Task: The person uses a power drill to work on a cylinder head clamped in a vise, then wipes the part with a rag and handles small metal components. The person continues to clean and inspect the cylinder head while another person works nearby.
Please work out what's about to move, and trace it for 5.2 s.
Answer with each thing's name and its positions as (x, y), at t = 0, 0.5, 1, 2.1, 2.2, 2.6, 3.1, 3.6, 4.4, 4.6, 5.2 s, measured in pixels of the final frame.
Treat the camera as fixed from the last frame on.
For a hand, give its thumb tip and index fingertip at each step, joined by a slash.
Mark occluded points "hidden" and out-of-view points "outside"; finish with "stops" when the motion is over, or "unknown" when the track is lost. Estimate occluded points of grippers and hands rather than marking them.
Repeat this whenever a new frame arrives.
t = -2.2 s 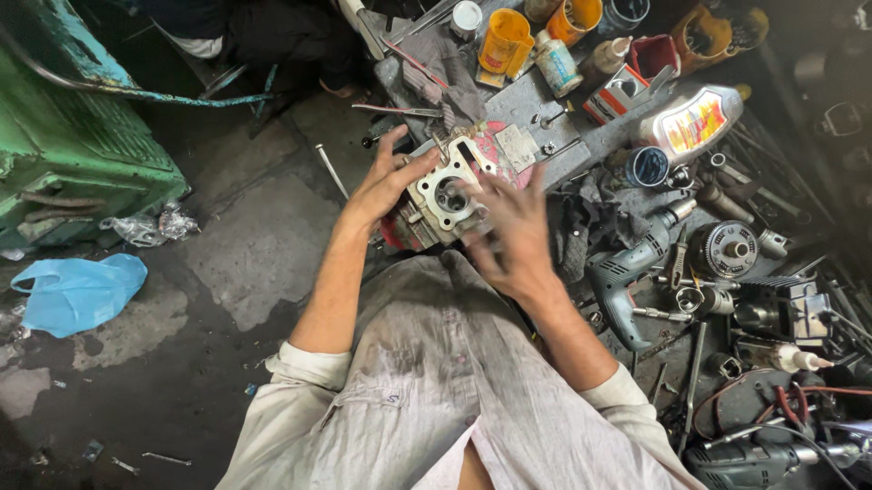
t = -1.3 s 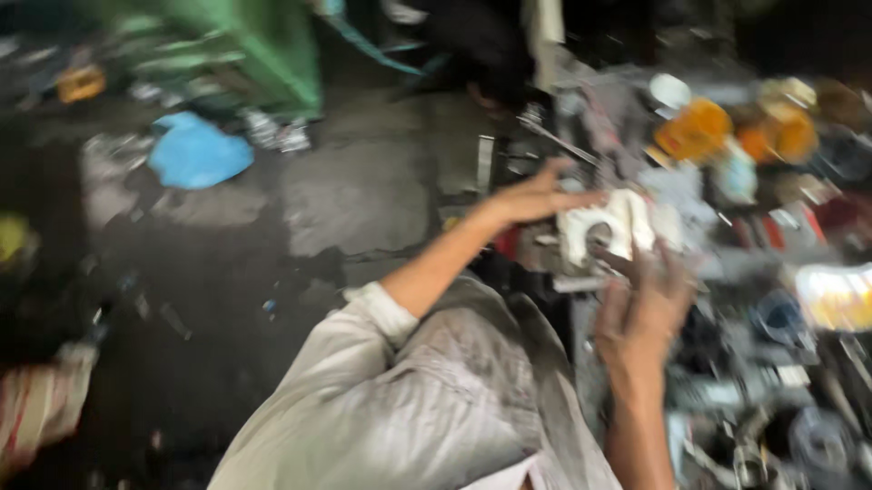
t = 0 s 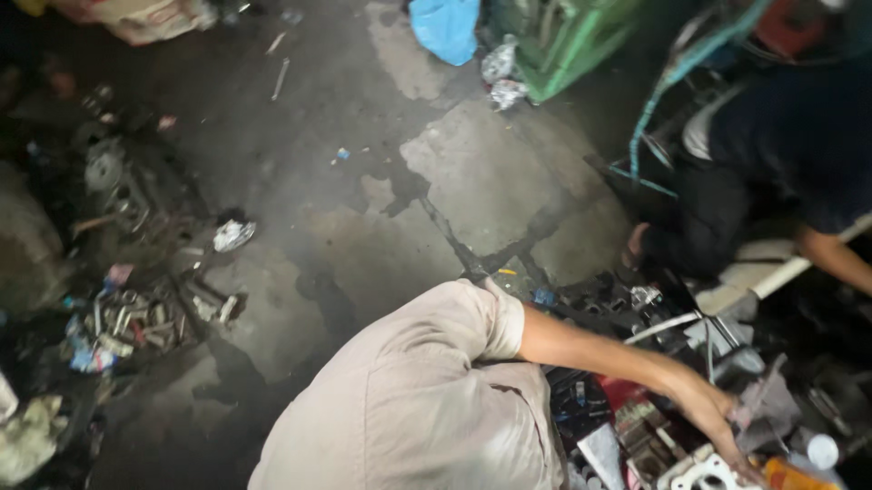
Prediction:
left hand: (747, 481)/(747, 429) outside/(754, 443) (650, 292)/(656, 261) (447, 294)/(443, 293) (450, 279)/(447, 276) (455, 288)/(449, 282) (451, 305)/(458, 289) (421, 291)/(427, 278) (418, 274)/(416, 270) (431, 259)/(426, 259) (551, 299)/(541, 301)

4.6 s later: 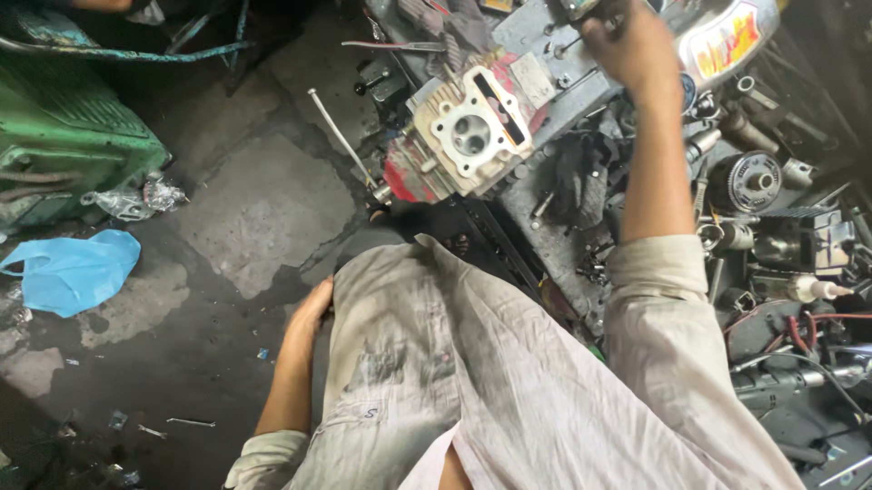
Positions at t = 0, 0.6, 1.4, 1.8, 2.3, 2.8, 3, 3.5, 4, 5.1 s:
small metal engine valve: (565, 48) (633, 86) (590, 247) (593, 244) (528, 187) (453, 123) (451, 131) (455, 137) (463, 130) (466, 125)
left hand: (346, 276)/(350, 277) (343, 205)/(352, 206) (568, 264)/(574, 260) (560, 258)/(584, 264) (458, 176)/(485, 187) (435, 153)/(451, 164) (438, 155)/(446, 170) (448, 159)/(445, 170) (454, 163)/(461, 167) (461, 160)/(462, 162)
right hand: (586, 27)/(600, 12) (629, 107)/(645, 90) (586, 243)/(571, 245) (585, 232)/(571, 231) (549, 177)/(587, 162) (586, 198)/(587, 171) (639, 151)/(645, 137) outside outside outside

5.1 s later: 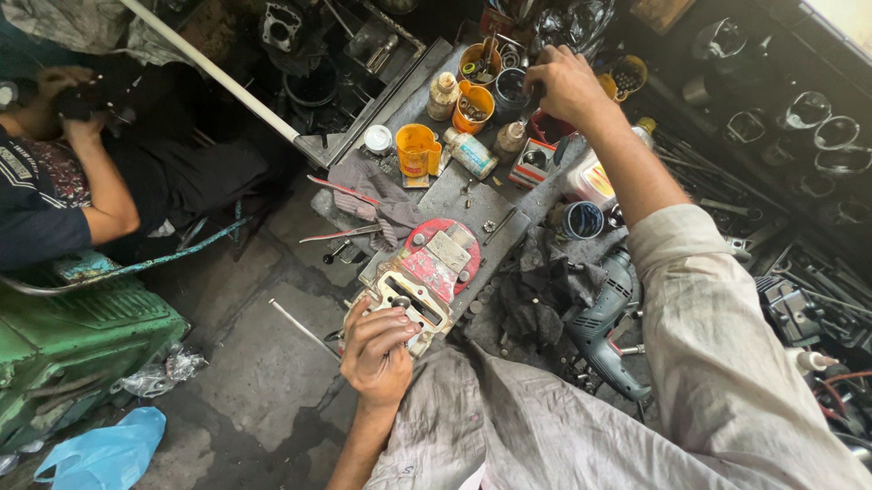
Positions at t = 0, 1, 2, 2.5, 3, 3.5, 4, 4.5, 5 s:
small metal engine valve: (401, 304) hidden hidden hidden (499, 361) (489, 350) (489, 341) (478, 337) (459, 332)
left hand: (411, 322)/(407, 331) (415, 319)/(402, 316) (347, 301)/(333, 310) (443, 366)/(425, 370) (492, 369)/(479, 376) (482, 357)/(476, 375) (484, 354)/(471, 360) (496, 359)/(458, 345) (460, 349)/(427, 321)
right hand: (539, 104)/(520, 89) (483, 409)/(475, 339) (522, 487)/(450, 433) (603, 307)/(513, 276) (589, 340)/(518, 312) (577, 410)/(516, 309) (538, 419)/(518, 314) (479, 391)/(498, 314) (494, 360)/(498, 290)

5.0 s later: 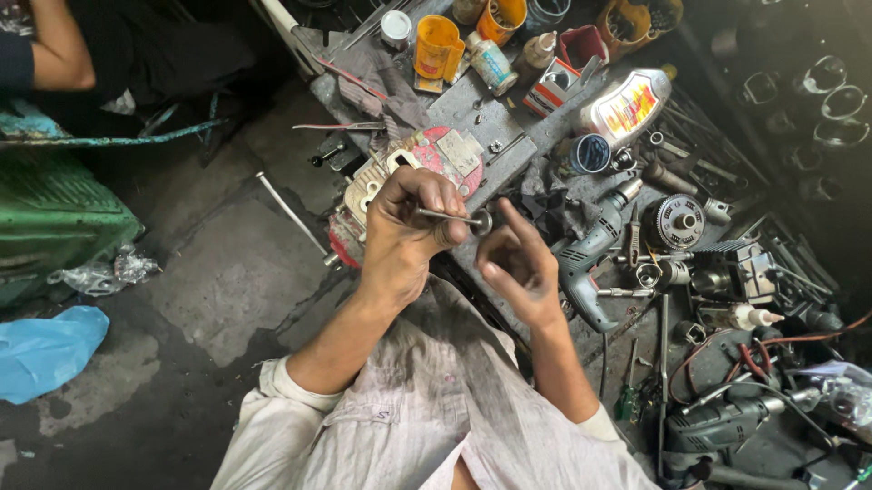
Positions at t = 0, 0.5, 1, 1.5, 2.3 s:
small metal engine valve: (466, 219) (484, 222) (455, 202) (424, 200) (408, 194)
left hand: (466, 235)/(434, 207) (497, 239)/(465, 215) (460, 213)/(435, 206) (431, 227)/(434, 231) (406, 210)/(408, 212)
right hand: (484, 270)/(502, 200) (508, 297)/(512, 204) (518, 245)/(533, 196) (578, 32)/(562, 4) (658, 72)/(626, 12)

